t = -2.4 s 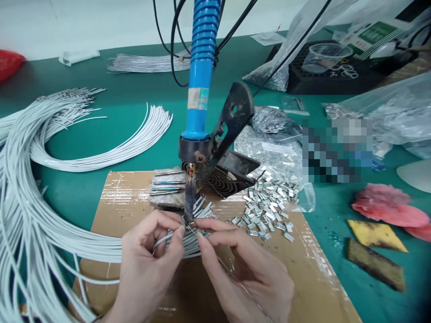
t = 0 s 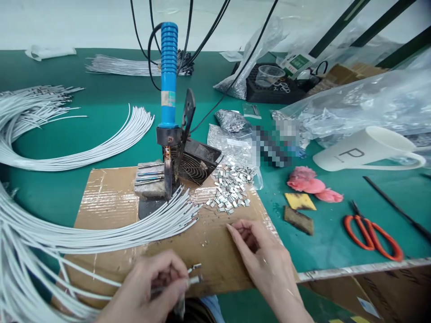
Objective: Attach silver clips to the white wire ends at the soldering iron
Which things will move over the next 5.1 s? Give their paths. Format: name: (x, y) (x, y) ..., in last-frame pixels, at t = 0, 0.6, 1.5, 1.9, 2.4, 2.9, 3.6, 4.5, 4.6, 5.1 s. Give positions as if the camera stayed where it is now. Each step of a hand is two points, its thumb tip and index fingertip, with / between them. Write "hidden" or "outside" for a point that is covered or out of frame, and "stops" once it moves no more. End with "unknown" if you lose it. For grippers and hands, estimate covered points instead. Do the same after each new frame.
white cable: hidden (156, 257) (156, 272) (158, 275) (174, 256) (159, 251) (161, 269) (170, 264) (172, 259) (168, 255)
thin solder wire: (286, 287) (227, 270) (234, 269) (225, 267) (251, 257) (222, 271) (226, 260) (220, 260) (216, 280) (227, 275)
small silver connector clip: (228, 225) (180, 245) (185, 252) (193, 251) (212, 235) (179, 243) (187, 263) (187, 252) (185, 252) (184, 249)
right hand: (228, 225)/(233, 232) (182, 245)/(176, 249) (189, 249)/(184, 246) (204, 239)/(201, 249) (211, 233)/(210, 239) (181, 245)/(173, 240) (188, 259)/(185, 270) (186, 250)/(187, 266) (189, 255)/(186, 264) (188, 254)/(180, 252)

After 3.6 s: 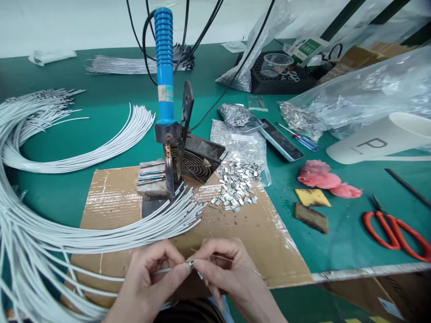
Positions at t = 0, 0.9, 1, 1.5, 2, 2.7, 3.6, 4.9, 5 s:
white cable: (165, 270) (174, 265) (176, 260) (171, 256) (174, 258) (174, 268) (164, 266) (162, 263) (164, 263)
thin solder wire: (232, 261) (227, 261) (223, 282) (234, 277) (231, 261) (235, 273) (232, 269) (230, 289) (234, 281)
small silver connector clip: (191, 264) (192, 252) (190, 253) (188, 250) (189, 253) (192, 264) (189, 249) hidden hidden
left hand: (193, 260)/(182, 279) (190, 253)/(188, 281) (193, 249)/(185, 281) (192, 242)/(180, 254) (193, 246)/(180, 261) (197, 258)/(184, 270) (194, 247)/(184, 257) (194, 248)/(179, 259) (193, 247)/(179, 258)
right hand: (192, 261)/(190, 271) (190, 251)/(192, 266) (194, 255)/(190, 265) (192, 255)/(184, 253) (191, 250)/(189, 254) (190, 259)/(194, 268) (195, 250)/(186, 249) (195, 262)/(175, 245) (199, 256)/(181, 244)

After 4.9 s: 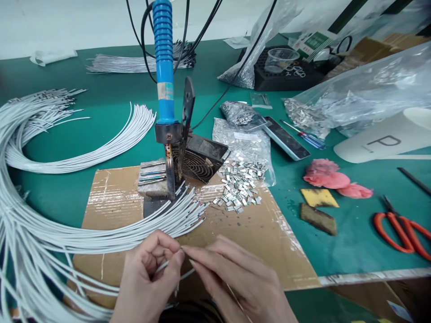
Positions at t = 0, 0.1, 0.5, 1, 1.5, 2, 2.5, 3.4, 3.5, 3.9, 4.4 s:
white cable: (163, 266) (165, 265) (166, 260) (164, 262) (163, 266) (163, 264) (164, 262) (165, 259) (165, 257) (165, 255) (165, 253)
thin solder wire: (234, 294) (237, 286) (238, 278) (237, 276) (241, 278) (237, 282) (234, 289) (232, 270) (232, 268) stops
left hand: (196, 250)/(180, 261) (195, 249)/(181, 260) (192, 242)/(179, 255) (194, 244)/(180, 258) (196, 245)/(180, 260) (193, 241)/(180, 259) (195, 243)/(179, 258) (193, 247)/(183, 254) (193, 246)/(182, 252) (191, 243)/(182, 249) (191, 242)/(182, 250)
right hand: (197, 265)/(176, 248) (201, 259)/(182, 246) (196, 253)/(187, 251) (193, 253)/(186, 250) (195, 252)/(189, 251) (194, 256)/(187, 250) (194, 261)/(186, 251) (193, 237)/(185, 232) stops

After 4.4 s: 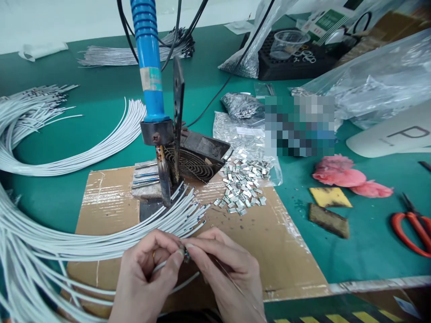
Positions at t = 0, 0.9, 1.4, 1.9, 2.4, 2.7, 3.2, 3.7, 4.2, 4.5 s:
white cable: (160, 266) (159, 255) (152, 239) (150, 234) (148, 231) (148, 228) stops
thin solder wire: (233, 282) (216, 243) (218, 255) (216, 259) (213, 253) (212, 250) stops
small silver connector clip: (187, 253) (185, 241) (179, 223) (175, 216) (174, 213) (173, 211) stops
left hand: (188, 252)/(179, 261) (185, 245)/(177, 250) (171, 224)/(168, 233) (169, 219)/(167, 227) (170, 216)/(166, 225) (169, 214)/(164, 221) (162, 209)/(163, 218) stops
right hand: (188, 246)/(180, 240) (218, 237)/(195, 218) (202, 233)/(205, 252) (188, 230)/(190, 246) (188, 224)/(189, 241) (186, 220)/(188, 235) (185, 219)/(189, 232) stops

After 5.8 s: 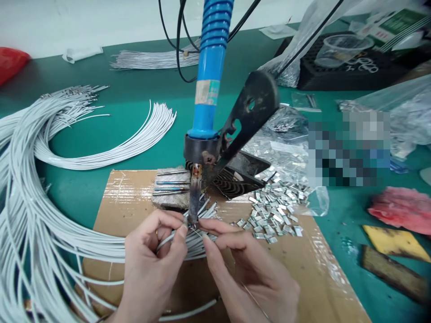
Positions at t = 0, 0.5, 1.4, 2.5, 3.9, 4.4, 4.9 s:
thin solder wire: (245, 287) (244, 287) (243, 290) (241, 289) (236, 288) stops
right hand: (207, 238)/(209, 255) (207, 238)/(207, 253) (205, 239)/(207, 254) (205, 239)/(206, 252) (204, 239)/(199, 245) stops

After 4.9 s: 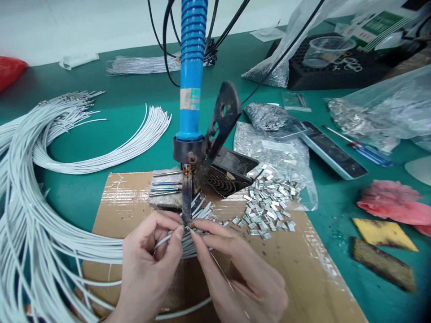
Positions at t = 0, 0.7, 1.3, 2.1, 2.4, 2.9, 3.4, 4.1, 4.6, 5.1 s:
white cable: (162, 241) (164, 257) outside outside stops
white cable: hidden hidden hidden hidden (178, 300) (172, 300) (170, 307) (176, 308) (172, 309) (170, 319)
thin solder wire: (229, 283) (241, 286) (275, 304) outside outside outside outside outside outside outside
small silver connector clip: (189, 228) (193, 238) outside outside outside outside outside outside hidden hidden
small silver connector clip: hidden hidden (262, 237) (244, 243) (230, 268) (195, 288) (264, 275) (239, 276) (202, 301) (200, 318)
left hand: (177, 226)/(181, 235) (184, 237)/(183, 248) outside unknown
right hand: (199, 235)/(194, 240) (255, 234)/(244, 240) (322, 255)/(274, 244) (247, 248)/(250, 252) (231, 265)/(229, 268) (200, 285)/(189, 284) (255, 277)/(243, 279) (237, 279)/(226, 280) (201, 296)/(193, 297) (194, 314)/outside

